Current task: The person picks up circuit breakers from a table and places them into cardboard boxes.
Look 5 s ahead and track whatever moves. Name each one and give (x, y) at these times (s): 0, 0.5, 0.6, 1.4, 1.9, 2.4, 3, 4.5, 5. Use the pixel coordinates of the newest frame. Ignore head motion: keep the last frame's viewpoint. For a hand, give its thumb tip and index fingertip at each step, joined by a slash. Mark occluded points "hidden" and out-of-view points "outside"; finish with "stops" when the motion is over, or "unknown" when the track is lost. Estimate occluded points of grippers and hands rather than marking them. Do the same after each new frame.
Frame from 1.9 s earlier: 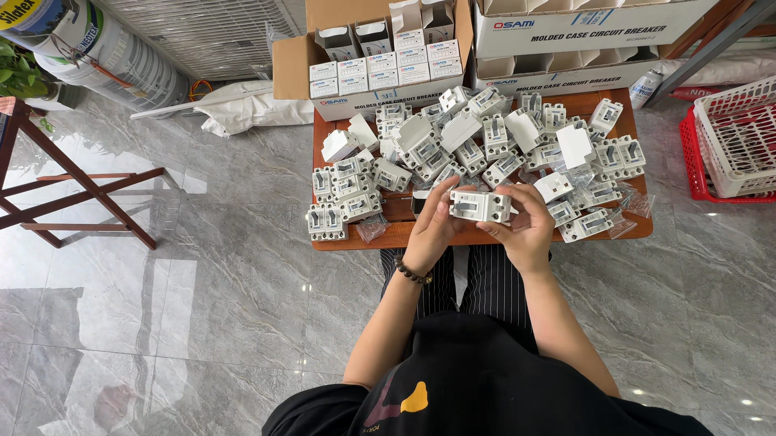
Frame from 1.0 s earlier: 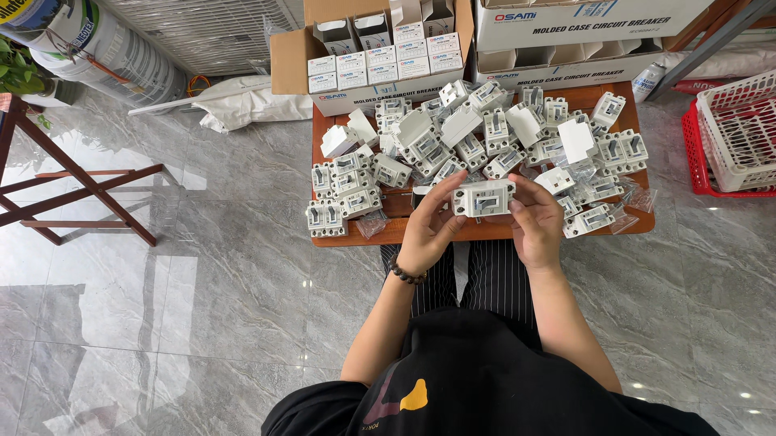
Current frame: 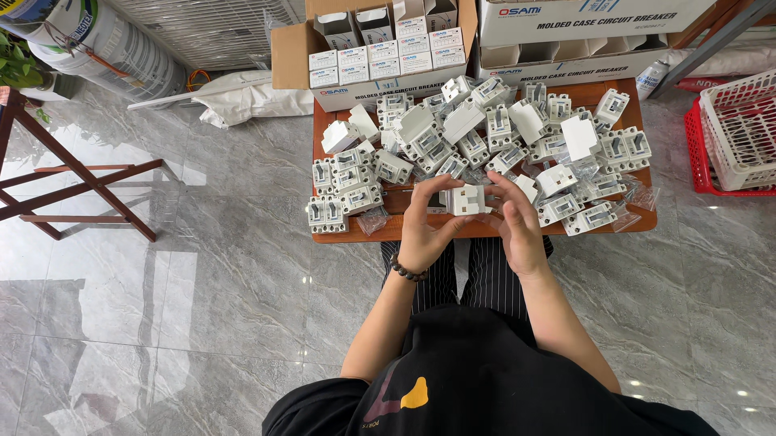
white circuit breaker: (466, 200) (468, 202) (470, 199) (471, 195) (484, 206) (480, 212) (454, 201) (470, 207) (457, 201)
left hand: (470, 214)/(451, 176) (479, 220)/(465, 184) (475, 220)/(453, 173) (459, 210)/(448, 182) (484, 233)/(480, 214) (481, 238)/(473, 229) (432, 193)/(420, 166) (439, 202)/(446, 210) (452, 218)/(432, 173)
right hand: (510, 203)/(489, 174) (483, 206)/(479, 182) (491, 202)/(481, 181) (503, 191)/(483, 193) (501, 192)/(486, 190) (504, 191)/(490, 182) (482, 213)/(479, 198) (496, 206)/(480, 203) (486, 187)/(474, 208)

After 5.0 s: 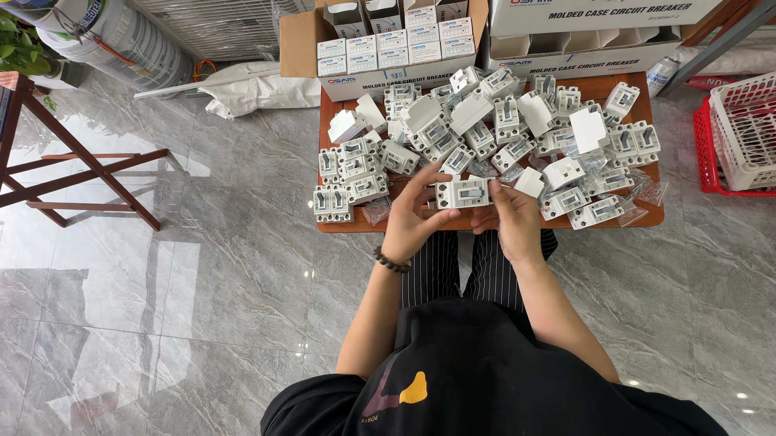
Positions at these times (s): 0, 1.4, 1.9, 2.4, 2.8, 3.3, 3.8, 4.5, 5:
white circuit breaker: (464, 194) (430, 186) (433, 192) (434, 192) (434, 192) hidden hidden hidden hidden
small clear bag of screws: (377, 210) hidden hidden (382, 208) (382, 208) (416, 207) (449, 196) (464, 200) (465, 195)
left hand: (459, 211)/(439, 165) (433, 197)/(430, 173) (436, 201)/(439, 189) (380, 210)/(380, 210) (375, 221)/(373, 219) (405, 208)/(410, 215) (439, 185)/(441, 190) (464, 184)/(466, 182) (455, 182)/(457, 187)
right hand: (494, 180)/(481, 201) (466, 193)/(448, 170) (462, 193)/(447, 172) (450, 197)/(446, 177) (460, 200)/(458, 180) (424, 221)/(430, 192) (455, 200)/(456, 191) (472, 194)/(475, 180) (466, 191)/(467, 184)

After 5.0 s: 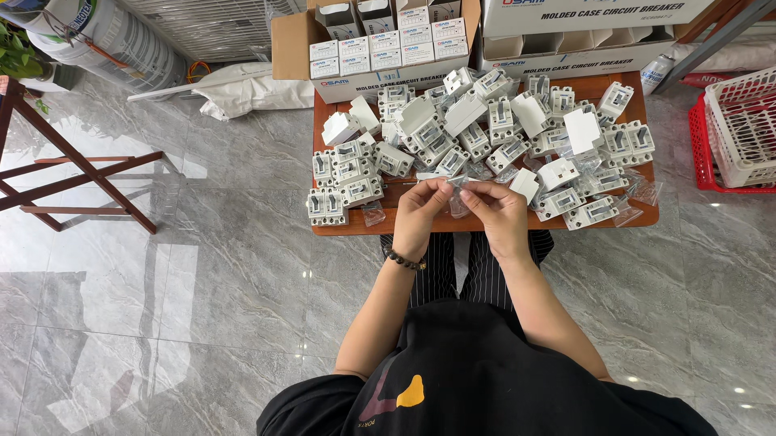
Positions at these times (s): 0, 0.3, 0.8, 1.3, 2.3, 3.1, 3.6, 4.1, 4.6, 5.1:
small clear bag of screws: (457, 196) (461, 197) (455, 187) (456, 185) (429, 189) (435, 193) hidden hidden hidden hidden
left hand: (448, 183)/(450, 188) (453, 185)/(455, 184) (444, 184)/(437, 180) (446, 198)/(459, 189) (424, 181)/(417, 182) (445, 191)/(437, 197) (456, 213)/(449, 190) (421, 190)/(422, 184) (419, 197)/(429, 183) (427, 199)/(434, 191)
right hand: (459, 192)/(460, 185) (462, 192)/(460, 186) (466, 195)/(471, 180) (463, 200)/(464, 186) (444, 199)/(441, 190) (448, 203)/(453, 181) (448, 203)/(460, 172) (445, 194)/(442, 188) (450, 194)/(448, 178) (454, 195)/(451, 184)

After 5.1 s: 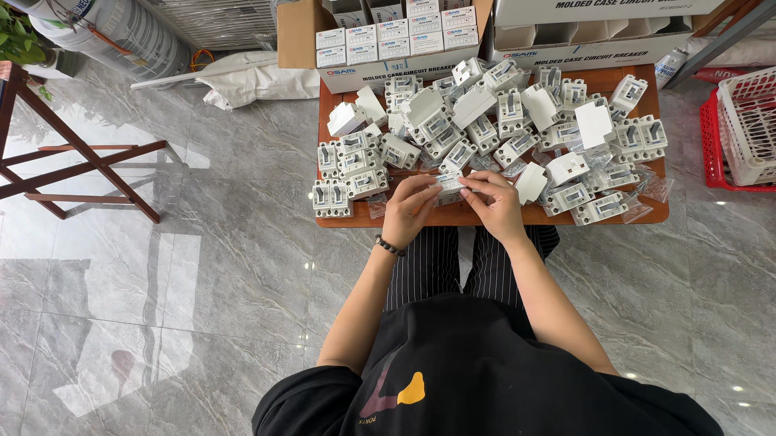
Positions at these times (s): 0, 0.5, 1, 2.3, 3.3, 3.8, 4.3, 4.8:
small white product box: (449, 185) (449, 186) (449, 187) (449, 187) (451, 192) outside outside outside
left hand: (434, 194)/(441, 185) (436, 195)/(442, 190) (437, 196)/(444, 192) (436, 197)/(442, 195) (446, 200)/(445, 190) outside outside (472, 21)/(462, 12)
right hand: (461, 190)/(459, 179) (461, 190)/(457, 186) (462, 192)/(458, 188) (457, 192)/(453, 191) (458, 197)/(457, 192) (496, 225)/(494, 215) stops

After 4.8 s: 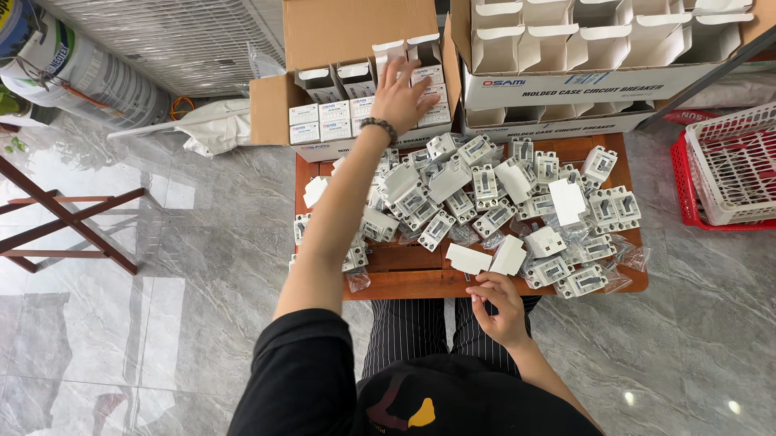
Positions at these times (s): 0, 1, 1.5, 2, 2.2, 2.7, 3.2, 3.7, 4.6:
small white product box: (427, 78) (425, 101) stops
small white product box: (356, 80) (373, 215) (389, 257) (389, 267) (387, 270) stops
white circuit breaker: (468, 259) (468, 259) (468, 259) (468, 259) (465, 256) (459, 255) (457, 270) (441, 292) (439, 306)
left hand: (440, 96)/(430, 84) (348, 190)/(357, 187) (392, 245)/(393, 237) (395, 266)/(388, 259) (397, 273)/(384, 267) (389, 278)/(381, 273) (437, 302)/(421, 266) (409, 289)/(396, 253) (462, 311)/(404, 262)
right hand: (475, 294)/(468, 290) (473, 300)/(467, 298) (489, 304)/(481, 302) (482, 274)/(479, 264) (482, 271)/(475, 247) (473, 267)/(471, 249) (480, 265)/(473, 249) (448, 304)/(462, 271) (445, 304)/(451, 283)

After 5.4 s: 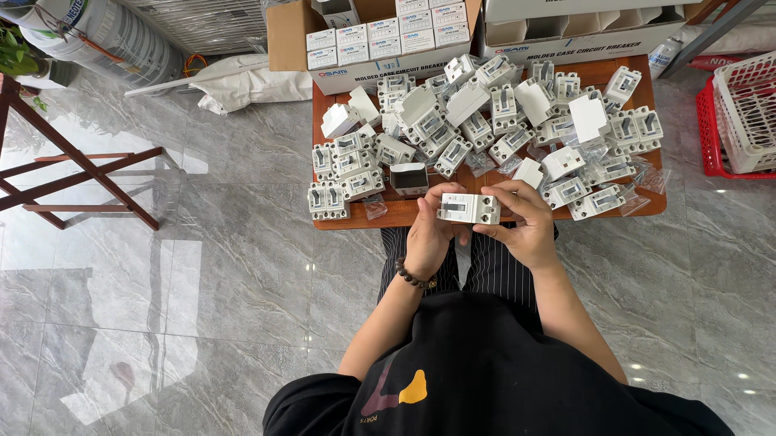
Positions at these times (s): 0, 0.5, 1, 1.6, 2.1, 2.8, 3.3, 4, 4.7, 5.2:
white circuit breaker: (469, 208) (467, 211) (467, 202) (468, 200) (472, 195) (472, 197) (476, 192) (480, 191) (484, 196) (416, 179)
left hand: (419, 200)/(457, 186) (450, 207)/(459, 195) (462, 220)/(425, 173) (467, 220)/(451, 195) (455, 217)/(441, 182) (443, 208)/(444, 172) (449, 209)/(444, 174) (432, 197)/(455, 179) (469, 219)/(463, 183) (413, 202)/(400, 171)
right hand: (476, 223)/(488, 186) (472, 223)/(479, 191) (473, 217)/(480, 180) (485, 220)/(496, 179) (479, 215)/(506, 179) (490, 211)/(500, 181) (497, 209)/(509, 175) (506, 195)/(499, 184) (514, 194)/(507, 179) (452, 199)/(454, 179)

